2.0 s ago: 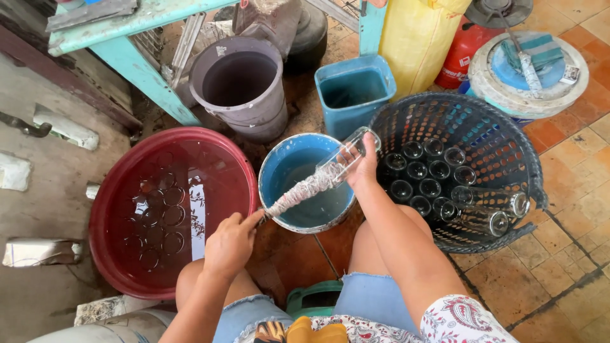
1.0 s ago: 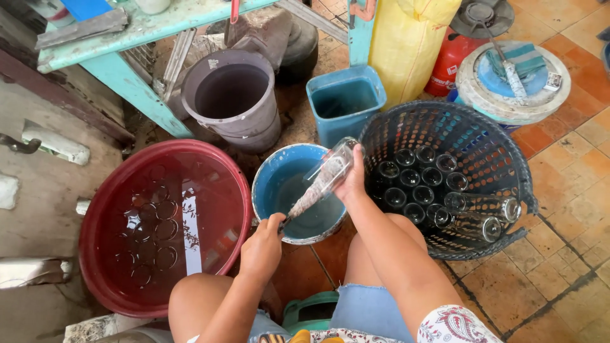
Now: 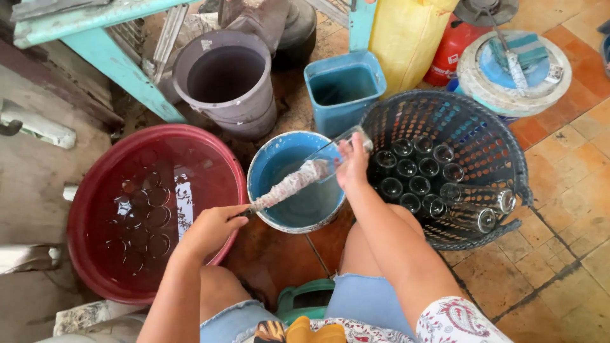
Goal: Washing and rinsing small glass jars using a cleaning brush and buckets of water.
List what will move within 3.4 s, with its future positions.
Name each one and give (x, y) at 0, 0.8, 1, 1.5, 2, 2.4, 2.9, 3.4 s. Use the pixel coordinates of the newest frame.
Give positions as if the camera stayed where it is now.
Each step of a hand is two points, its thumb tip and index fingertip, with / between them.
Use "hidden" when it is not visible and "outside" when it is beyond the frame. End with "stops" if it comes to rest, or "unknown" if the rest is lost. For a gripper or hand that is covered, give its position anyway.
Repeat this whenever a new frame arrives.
cloth-wrapped bottle brush: (285, 189) (268, 190) (270, 188) (266, 185) (264, 202) (270, 203) (284, 200) (298, 197)
clear glass jar: (340, 153) (312, 195) (312, 195) (317, 170) (328, 174) (338, 165) (336, 163) (320, 175)
left hand: (246, 218)/(251, 206) (248, 223)/(252, 211) (248, 222)/(251, 211) (243, 225)/(246, 213) (245, 260)/(244, 241) (253, 267)/(250, 245) (260, 269)/(259, 244) (272, 257)/(274, 235)
right hand: (355, 131)/(353, 136) (312, 172)/(333, 185) (321, 176)/(325, 196) (305, 181)/(322, 152) (315, 186)/(336, 156) (326, 173)/(344, 150) (326, 176)/(341, 147) (331, 160)/(331, 156)

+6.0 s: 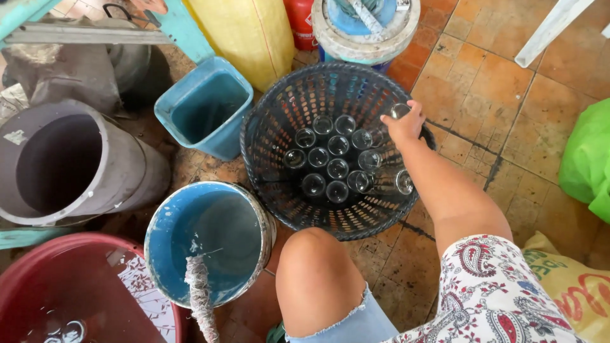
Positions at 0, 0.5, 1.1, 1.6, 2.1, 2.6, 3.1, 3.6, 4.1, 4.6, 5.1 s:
cloth-wrapped bottle brush: hidden hidden (201, 306) (179, 302) (203, 290) (203, 292) (204, 293) (194, 302) outside outside outside
right hand: (380, 118)/(407, 104) (381, 117)/(409, 109) (389, 111)/(413, 87) (213, 207)/(233, 168) (228, 213)/(236, 201) (225, 220)/(231, 209) (222, 221)/(229, 210) (224, 209)/(238, 199) (225, 203)/(234, 199) stops

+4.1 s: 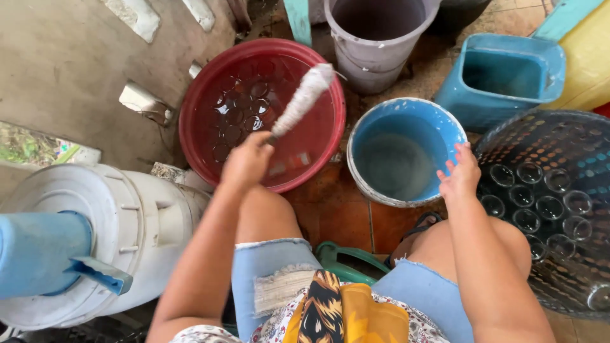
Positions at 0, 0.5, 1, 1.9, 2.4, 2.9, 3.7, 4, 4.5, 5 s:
cloth-wrapped bottle brush: (299, 103) (223, 146) (241, 143) (265, 154) hidden hidden (281, 129) (273, 112) (270, 95) (274, 97)
clear glass jar: hidden hidden hidden (274, 154) hidden hidden (297, 113) (293, 92) (294, 73) (303, 78)
left hand: (270, 148)/(269, 137) (193, 164)/(203, 163) (225, 146)/(224, 138) (243, 159)/(245, 164) (284, 143)/(284, 144) unknown
right hand: (467, 139)/(460, 144) (464, 141)/(457, 144) (460, 142)/(454, 146) (452, 140)/(449, 144) (434, 139)/(435, 144) (435, 140)/(435, 143) (436, 131)/(432, 138) (435, 130)/(431, 136) (412, 125)/(417, 126) (314, 48)/(321, 57)

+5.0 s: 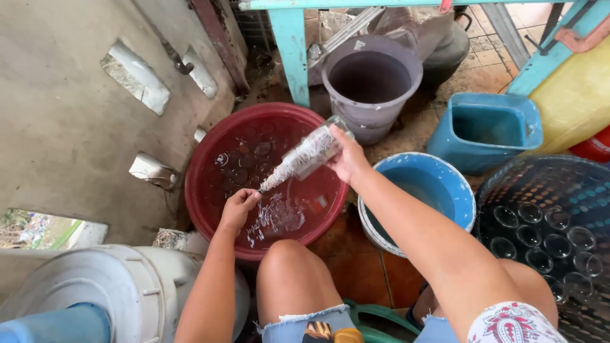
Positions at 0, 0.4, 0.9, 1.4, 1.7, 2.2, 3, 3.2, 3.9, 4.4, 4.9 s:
cloth-wrapped bottle brush: (289, 166) (281, 194) (272, 179) (389, 199) (395, 207) (417, 197) (431, 198) (416, 199) (410, 211) (401, 195) (414, 206)
clear glass jar: (317, 149) (324, 141) (375, 156) (452, 191) (447, 190) (435, 193) (438, 196) (451, 193) (454, 177) (468, 187) (448, 196)
left hand: (258, 193)/(259, 194) (247, 226)/(244, 224) (252, 228)/(253, 226) (361, 210)/(363, 204) (375, 216)/(372, 211) (378, 226)/(379, 213) (381, 222)/(397, 207) (372, 224)/(383, 209) (374, 248)/(379, 228) (380, 212)/(380, 207) (380, 242)/(383, 223)
right hand: (330, 126)/(333, 130) (310, 151)/(333, 115) (373, 160)/(401, 130) (434, 186)/(470, 174) (427, 193)/(459, 171) (418, 203)/(445, 175) (420, 203)/(446, 176) (439, 193)/(465, 172) (481, 186)/(478, 182) (477, 198)/(459, 182) (466, 183)/(445, 190)

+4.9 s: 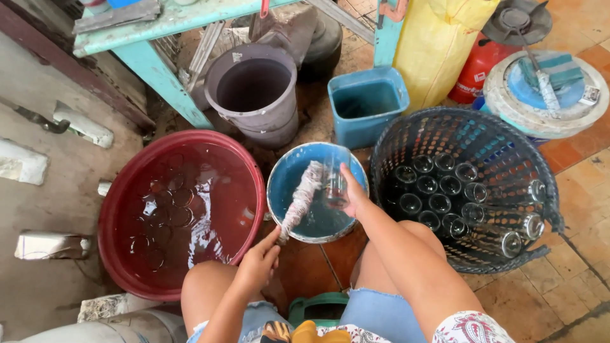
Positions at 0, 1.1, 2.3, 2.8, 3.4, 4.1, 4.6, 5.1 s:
cloth-wrapped bottle brush: (301, 199) (292, 186) (294, 178) (306, 202) (302, 191) (302, 206) (317, 207) (302, 208)
left hand: (276, 246)/(279, 225) (277, 213)/(283, 199) (273, 226)/(282, 203) (286, 230)/(290, 219) (276, 238)/(289, 215) (291, 222)/(295, 217) (277, 249)/(290, 230) (285, 226)/(290, 220)

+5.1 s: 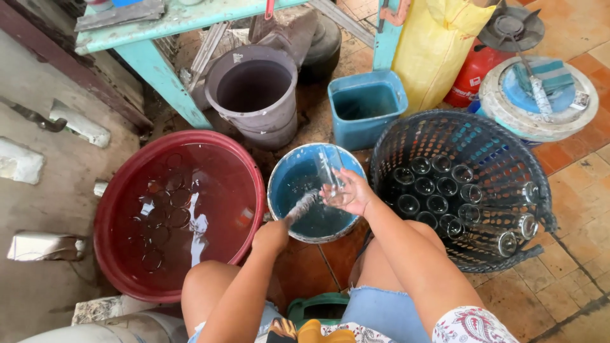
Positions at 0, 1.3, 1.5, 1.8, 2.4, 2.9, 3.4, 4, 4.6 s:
cloth-wrapped bottle brush: (301, 207) (298, 201) (301, 200) (316, 205) (303, 191) (304, 191) (303, 187) (295, 178) (286, 173)
left hand: (284, 224)/(289, 219) (284, 220)/(291, 211) (281, 230)/(283, 218) (274, 250)/(289, 227) (264, 243)/(279, 218) (265, 241)/(280, 217) (267, 238)/(277, 217) (267, 232)/(275, 210) (269, 213)/(276, 194)
right hand: (342, 167)/(334, 170) (338, 169)/(329, 177) (341, 169)/(332, 173) (346, 164)/(326, 184) (336, 169)/(320, 178) (338, 166)/(321, 176) (339, 168)/(324, 170) stops

